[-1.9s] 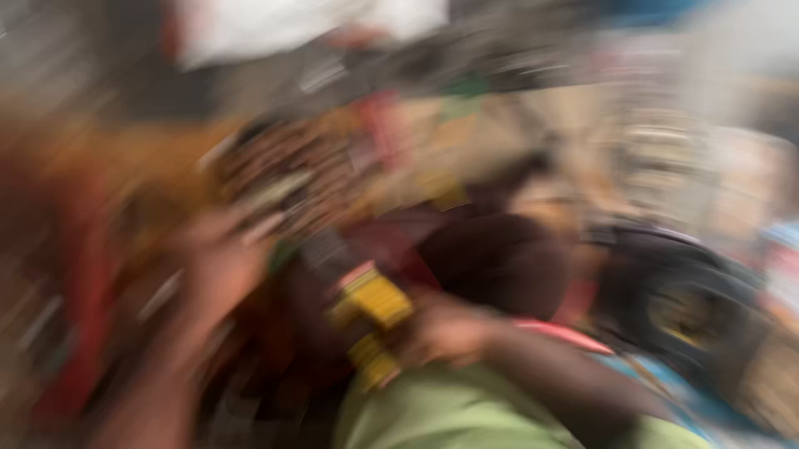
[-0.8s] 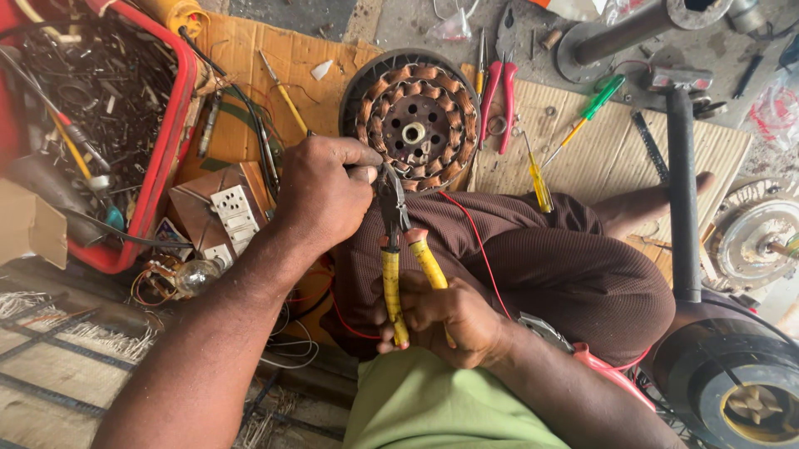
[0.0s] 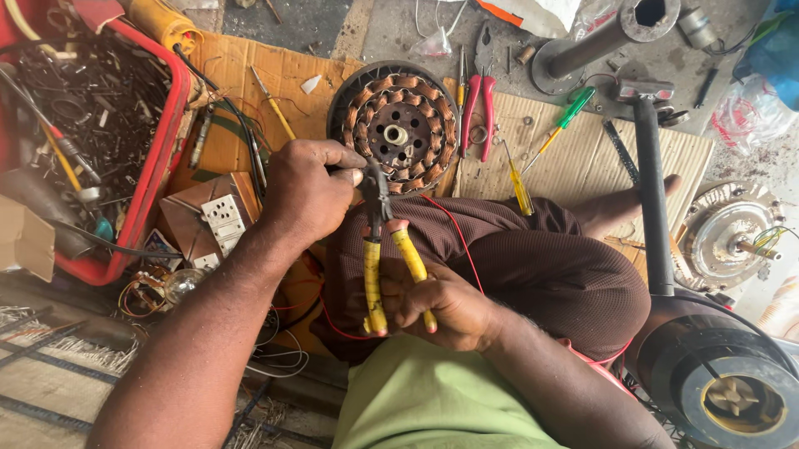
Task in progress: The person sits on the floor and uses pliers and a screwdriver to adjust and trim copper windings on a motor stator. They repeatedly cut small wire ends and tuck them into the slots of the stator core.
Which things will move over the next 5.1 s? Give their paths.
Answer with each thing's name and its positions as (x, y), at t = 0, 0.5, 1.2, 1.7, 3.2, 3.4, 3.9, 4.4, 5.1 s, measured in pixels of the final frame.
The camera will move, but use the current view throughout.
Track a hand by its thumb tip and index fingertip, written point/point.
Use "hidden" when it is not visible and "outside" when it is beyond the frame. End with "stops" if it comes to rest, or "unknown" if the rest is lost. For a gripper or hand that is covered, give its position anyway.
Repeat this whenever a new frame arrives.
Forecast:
left hand: (356, 174)/(362, 164) (358, 176)/(363, 166) (356, 168)/(364, 162) (355, 173)/(363, 163) (360, 165)/(365, 157) (356, 166)/(363, 159) (365, 164)/(367, 161) (373, 165)/(371, 161) (365, 154)/(368, 146)
right hand: (407, 319)/(358, 268) (406, 307)/(370, 271) (407, 314)/(368, 258) (409, 320)/(371, 258) (393, 310)/(361, 259) (408, 316)/(371, 255) (403, 299)/(379, 244) (409, 296)/(357, 268) (401, 306)/(374, 264)

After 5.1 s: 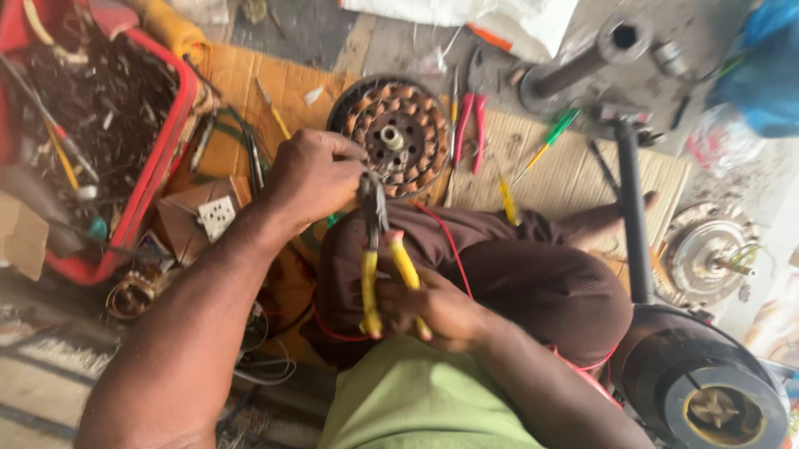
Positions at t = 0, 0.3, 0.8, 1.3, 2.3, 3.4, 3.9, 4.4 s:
yellow-handled pliers: (383, 254) (503, 258) (498, 247) (493, 235) stops
small yellow-handled screwdriver: (506, 195) (506, 195) (506, 195) (506, 195) (506, 195) (506, 195) (502, 187) (425, 207)
left hand: (362, 161)/(365, 154) (368, 166)/(367, 162) (380, 167)/(369, 166) (379, 169)/(369, 166) (376, 171)/(364, 178) (355, 169)/(354, 176) (362, 163)/(365, 160) (365, 158)/(366, 160)
right hand: (391, 311)/(366, 269) (508, 300)/(505, 250) (431, 203)/(439, 193) (378, 189)/(379, 180) (375, 184)/(373, 173) (374, 184)/(369, 172) (481, 189)/(503, 167) (446, 229)/(443, 208)

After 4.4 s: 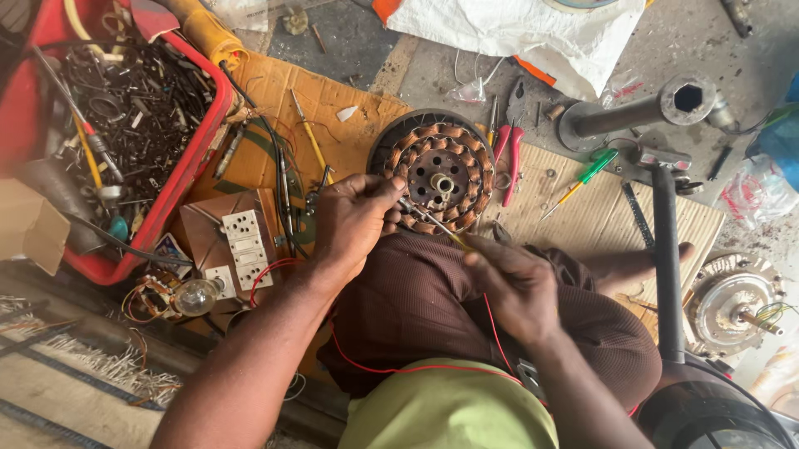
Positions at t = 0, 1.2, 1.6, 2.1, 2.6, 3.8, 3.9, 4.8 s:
small yellow-handled screwdriver: (452, 236) (432, 237) (431, 240) (431, 245) (434, 244) (427, 233) stops
left hand: (398, 184)/(398, 185) (402, 179)/(400, 190) (407, 187)/(403, 191) (405, 189)/(399, 189) (406, 187)/(398, 188) (407, 180)/(396, 196) (407, 182)/(401, 192) (405, 164)/(403, 184)
right hand: (473, 262)/(471, 239) (449, 243)/(437, 232) (445, 242)/(445, 247) (446, 236)/(443, 249) (440, 227)/(432, 238) (443, 241)/(432, 256) (437, 242)/(437, 247) (440, 240)/(439, 252)

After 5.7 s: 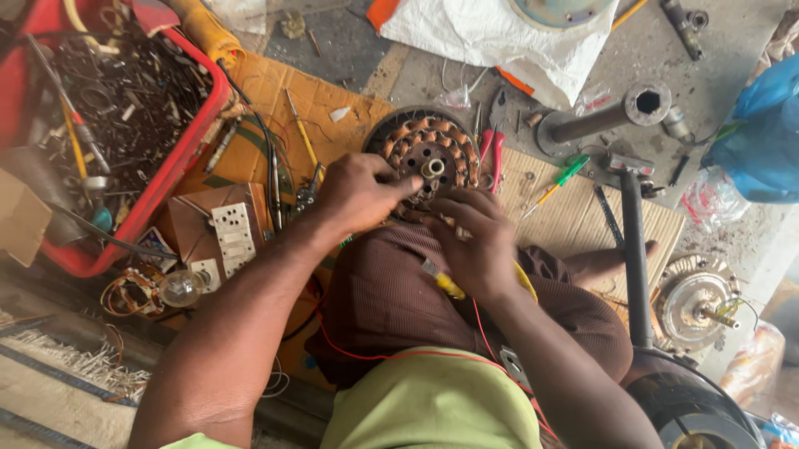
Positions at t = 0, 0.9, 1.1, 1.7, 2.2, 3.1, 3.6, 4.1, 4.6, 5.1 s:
left hand: (415, 184)/(392, 184) (400, 189)/(396, 189) (397, 184)/(393, 189) (396, 183)/(374, 168) (402, 189)/(400, 183) (385, 185)/(385, 189) (385, 188)/(384, 196) (385, 181)/(377, 179) (348, 195)/(342, 166) (403, 196)/(401, 174)
right hand: (430, 225)/(433, 207) (410, 211)/(411, 205) (406, 207)/(409, 202) (396, 213)/(407, 193) (396, 209)/(404, 201) (393, 208)/(398, 202) (393, 208)/(399, 203) (396, 209)/(402, 204) (413, 214)/(414, 194) (415, 203)/(409, 188)

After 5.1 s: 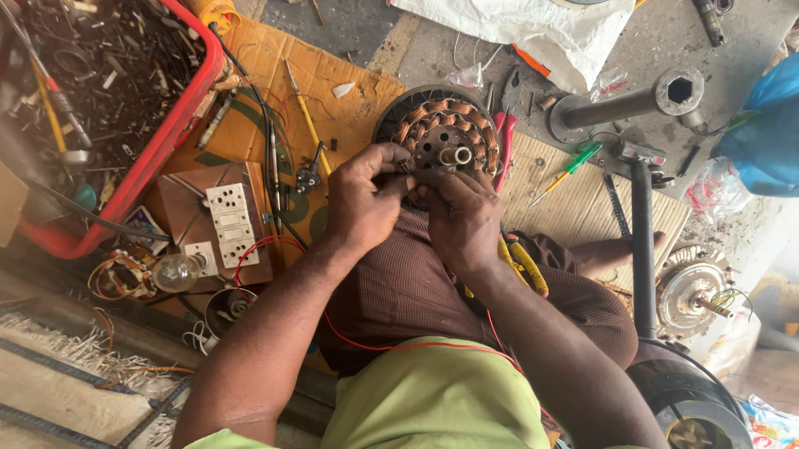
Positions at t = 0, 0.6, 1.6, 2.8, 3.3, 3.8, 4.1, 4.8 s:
yellow-handled pliers: (518, 259) (518, 259) (518, 259) (503, 242) (529, 279) (435, 274) (432, 272) (426, 272)
left hand: (411, 180)/(409, 157) (409, 173)/(417, 159) (403, 163)/(409, 159) (396, 189)/(403, 185) (400, 193)/(404, 182) (403, 199)/(407, 194) (401, 202)/(405, 192) (395, 205)/(400, 194)
right hand: (425, 189)/(420, 173) (425, 176)/(423, 154) (416, 173)/(420, 166) (482, 259)/(501, 242) (509, 337)/(495, 298) (451, 341)/(416, 298) (441, 340)/(418, 311) (437, 351)/(393, 297)

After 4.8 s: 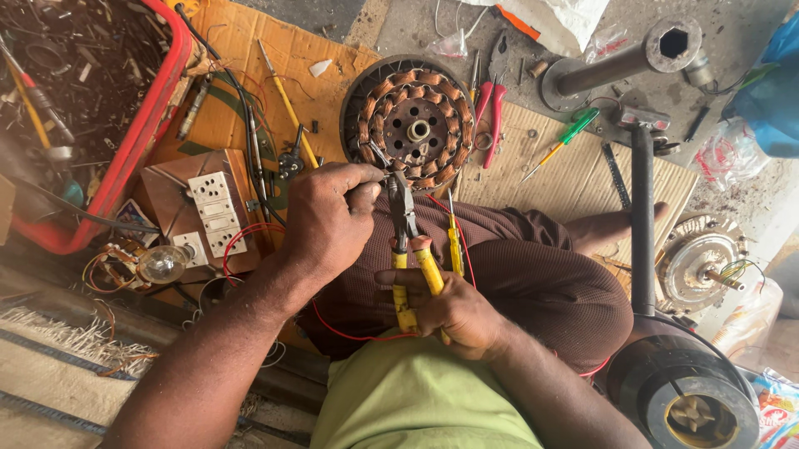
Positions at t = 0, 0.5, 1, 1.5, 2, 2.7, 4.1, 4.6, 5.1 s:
yellow-handled pliers: (411, 254) (409, 251) (400, 250) (398, 252) (411, 249) (401, 249) (392, 259) (397, 257) (457, 245)
left hand: (373, 186)/(378, 174) (374, 184)/(378, 183) (369, 183)/(370, 179) (362, 184)/(360, 182) (363, 176)/(367, 187) (367, 179)/(369, 183) (357, 189)/(353, 181) (356, 185)/(356, 186) (382, 194)/(385, 190)
right hand: (425, 333)/(381, 280) (414, 316)/(397, 302) (399, 303)/(388, 300) (399, 307)/(391, 308) (409, 309)/(401, 298) (403, 310)/(396, 305) (399, 326)/(382, 304) (406, 314)/(387, 298) (463, 310)/(464, 300)

